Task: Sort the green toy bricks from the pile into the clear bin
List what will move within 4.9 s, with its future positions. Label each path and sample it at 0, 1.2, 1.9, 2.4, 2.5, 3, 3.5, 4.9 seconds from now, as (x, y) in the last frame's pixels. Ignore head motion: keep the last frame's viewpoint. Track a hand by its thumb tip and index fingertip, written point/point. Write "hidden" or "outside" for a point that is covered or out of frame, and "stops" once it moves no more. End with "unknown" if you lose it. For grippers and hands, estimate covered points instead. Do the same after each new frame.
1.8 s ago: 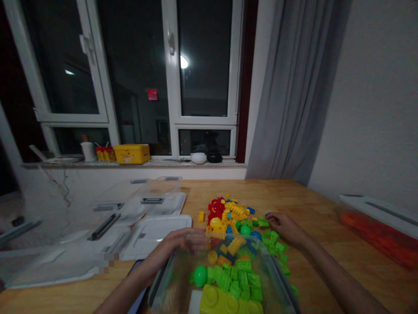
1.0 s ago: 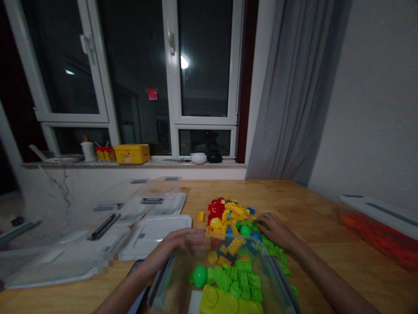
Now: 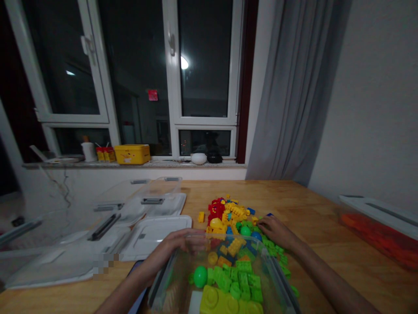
small green brick: (261, 226) (246, 230) (244, 243) hidden hidden hidden hidden hidden
right hand: (260, 226)/(256, 228) (252, 236)/(249, 227) (250, 247)/(246, 237) (252, 227)/(249, 223) (255, 217)/(253, 215) (269, 223)/(266, 218) (266, 225)/(264, 223) (265, 225)/(263, 225)

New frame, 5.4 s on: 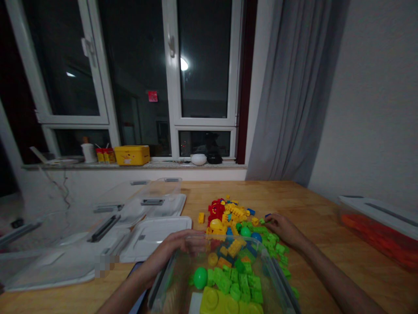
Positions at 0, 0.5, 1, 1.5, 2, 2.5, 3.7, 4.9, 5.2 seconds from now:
lime green brick: (263, 222) (258, 214) (242, 227) (239, 259) hidden hidden hidden hidden hidden
small lime green brick: hidden hidden hidden hidden hidden (256, 224) (250, 217) hidden hidden
right hand: (267, 224)/(265, 223) (261, 217)/(260, 216) (247, 232)/(246, 228) (247, 238)/(243, 235) (256, 223)/(253, 220) (256, 229)/(251, 222) (253, 220)/(252, 220) (244, 229)/(240, 220) (242, 233)/(237, 224)

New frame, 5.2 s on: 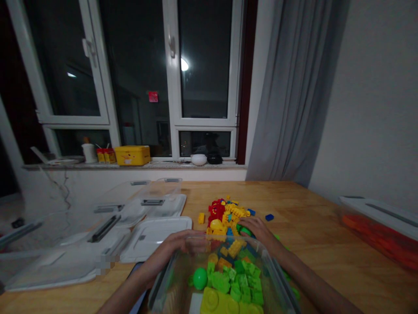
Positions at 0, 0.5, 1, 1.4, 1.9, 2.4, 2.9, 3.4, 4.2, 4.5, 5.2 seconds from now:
dark green toy piece: (240, 228) (242, 231) (242, 232) (243, 231) (244, 221) (243, 224) (243, 229) (246, 283) stops
right hand: (243, 233)/(237, 224) (243, 234)/(240, 231) (244, 235)/(240, 232) (243, 235)/(241, 231) (248, 220)/(249, 217) (248, 222)/(248, 224) (247, 235)/(250, 229) (247, 245)/(247, 244) (260, 226)/(259, 223) (257, 227)/(250, 219) (254, 229)/(249, 226)

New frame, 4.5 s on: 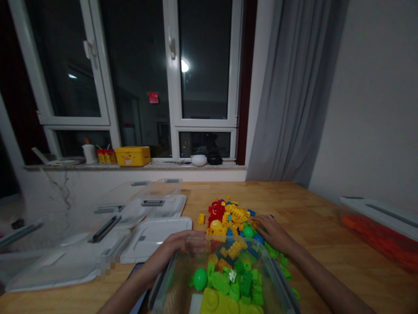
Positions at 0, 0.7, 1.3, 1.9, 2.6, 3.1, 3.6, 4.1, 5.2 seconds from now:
small light green brick: hidden hidden hidden hidden hidden (258, 226) (253, 215) (244, 228) hidden
right hand: (257, 227)/(250, 220) (254, 230)/(249, 227) (254, 230)/(251, 226) (254, 230)/(252, 226) (254, 230)/(255, 226) (254, 230)/(255, 225) (254, 219)/(255, 216) (246, 230)/(245, 229) (241, 232)/(239, 232)

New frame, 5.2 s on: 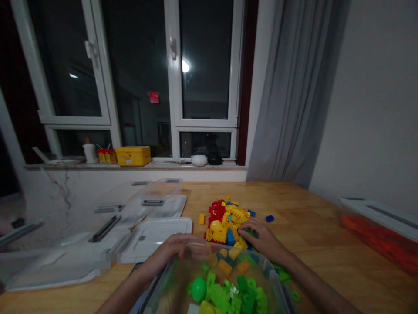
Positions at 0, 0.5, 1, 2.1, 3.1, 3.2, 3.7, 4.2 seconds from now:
clear plastic bin: (217, 284) (212, 289) (212, 289) (224, 275) (220, 284) (220, 284) (220, 282) (212, 279)
green ball-shaped toy: (247, 233) (247, 233) (247, 233) (247, 233) (255, 231) (257, 229) (249, 216) (219, 296)
left hand: (185, 258)/(207, 243) (180, 264)/(206, 249) (181, 263)/(207, 249) (188, 245)/(201, 234) (186, 254)/(203, 241) stops

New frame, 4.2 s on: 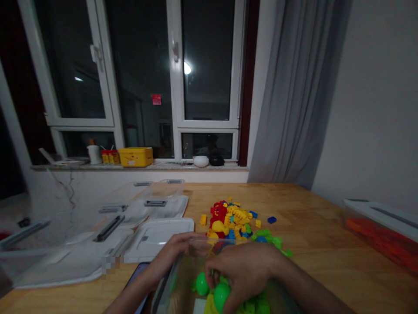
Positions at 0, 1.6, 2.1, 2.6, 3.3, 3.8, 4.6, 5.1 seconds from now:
clear plastic bin: (216, 279) (225, 282) (225, 282) (216, 281) (221, 286) stops
green ball-shaped toy: (222, 296) (188, 311) (188, 311) (188, 311) (188, 311) hidden hidden hidden
small green brick: hidden (249, 226) (236, 219) hidden hidden hidden hidden hidden
right hand: outside/(212, 290) (252, 227)/(252, 231) (236, 227)/(236, 229) (239, 311)/outside (229, 221)/(224, 223) (255, 226)/(256, 231) (248, 226)/(244, 228) (254, 222)/(247, 221)

